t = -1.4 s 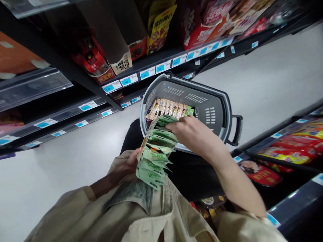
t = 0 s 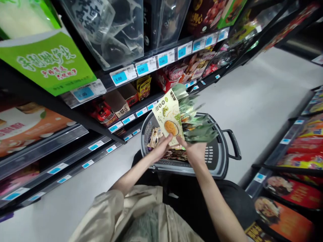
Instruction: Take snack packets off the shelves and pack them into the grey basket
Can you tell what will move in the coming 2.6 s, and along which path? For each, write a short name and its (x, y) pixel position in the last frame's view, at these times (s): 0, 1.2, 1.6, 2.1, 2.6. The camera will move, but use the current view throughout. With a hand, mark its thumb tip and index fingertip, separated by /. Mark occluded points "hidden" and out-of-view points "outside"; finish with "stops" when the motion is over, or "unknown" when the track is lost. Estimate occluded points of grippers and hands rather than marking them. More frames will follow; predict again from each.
bunch of pale green snack packets: (181, 118) (162, 79) (161, 77) (160, 79) (162, 82)
left hand: (173, 133)/(178, 134) (149, 88)/(148, 90) (151, 93)/(151, 93) (155, 94)/(154, 94) (166, 143)/(168, 143)
right hand: (176, 135)/(189, 122) (154, 88)/(168, 75) (154, 86)/(170, 75) (155, 85)/(168, 75) (182, 122)/(185, 113)

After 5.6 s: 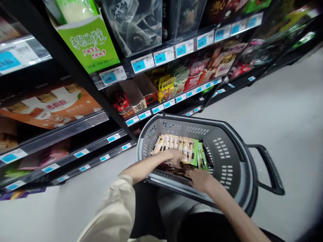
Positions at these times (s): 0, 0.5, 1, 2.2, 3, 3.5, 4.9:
white and red snack packet: hidden (189, 145) (195, 136) (189, 125) (190, 126) (191, 131) (187, 128)
white and red snack packet: hidden (203, 153) (212, 137) (215, 129) (216, 134) (201, 128) (218, 130)
left hand: (175, 165)/(176, 164) (189, 136)/(183, 135) (193, 138)/(189, 131) (183, 128)/(184, 122) (184, 129)/(184, 122) (190, 136)/(189, 126) (186, 128)/(184, 124)
right hand: (193, 181)/(189, 175) (195, 151)/(199, 144) (213, 139)/(210, 139) (217, 140)/(215, 135) (220, 137)/(220, 138) (187, 148)/(187, 142) (218, 139)/(221, 142)

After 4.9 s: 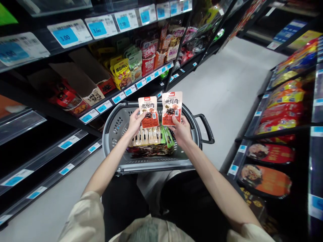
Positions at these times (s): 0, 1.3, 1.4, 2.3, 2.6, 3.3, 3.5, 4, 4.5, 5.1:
white and red snack packet: (148, 112) (137, 116) (138, 116) (144, 120) (145, 121) (139, 117) (139, 118) (141, 119) (141, 113) (158, 111)
white and red snack packet: (172, 108) (165, 114) (164, 115) (160, 118) (167, 114) (169, 110) (169, 111) (165, 113) (164, 129) (169, 120)
left hand: (147, 112)/(146, 109) (132, 108)/(144, 107) (129, 108)/(144, 107) (137, 117)/(148, 113) (138, 118)/(149, 114) (131, 112)/(143, 108) (132, 112)/(144, 108) (135, 117)/(145, 109) (141, 115)/(147, 106) (143, 107)/(145, 114)
right hand: (172, 115)/(176, 118) (166, 121)/(172, 115) (165, 121)/(170, 116) (158, 121)/(155, 121) (167, 113)/(161, 115) (171, 110)/(167, 109) (170, 111)/(166, 109) (165, 114)/(164, 105) (156, 129)/(157, 126) (165, 118)/(166, 121)

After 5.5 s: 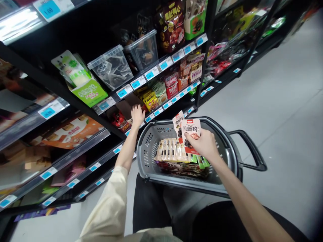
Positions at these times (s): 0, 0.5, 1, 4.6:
white and red snack packet: (178, 126) (180, 126) (165, 125) (136, 105)
white and red snack packet: (192, 136) (191, 136) (185, 135) hidden
left hand: (144, 111)/(142, 106) (143, 114)/(147, 111) (159, 125)/(166, 124) (164, 124)/(168, 126)
right hand: (186, 134)/(189, 137) (185, 134)/(189, 137) (179, 136)/(179, 133) unknown

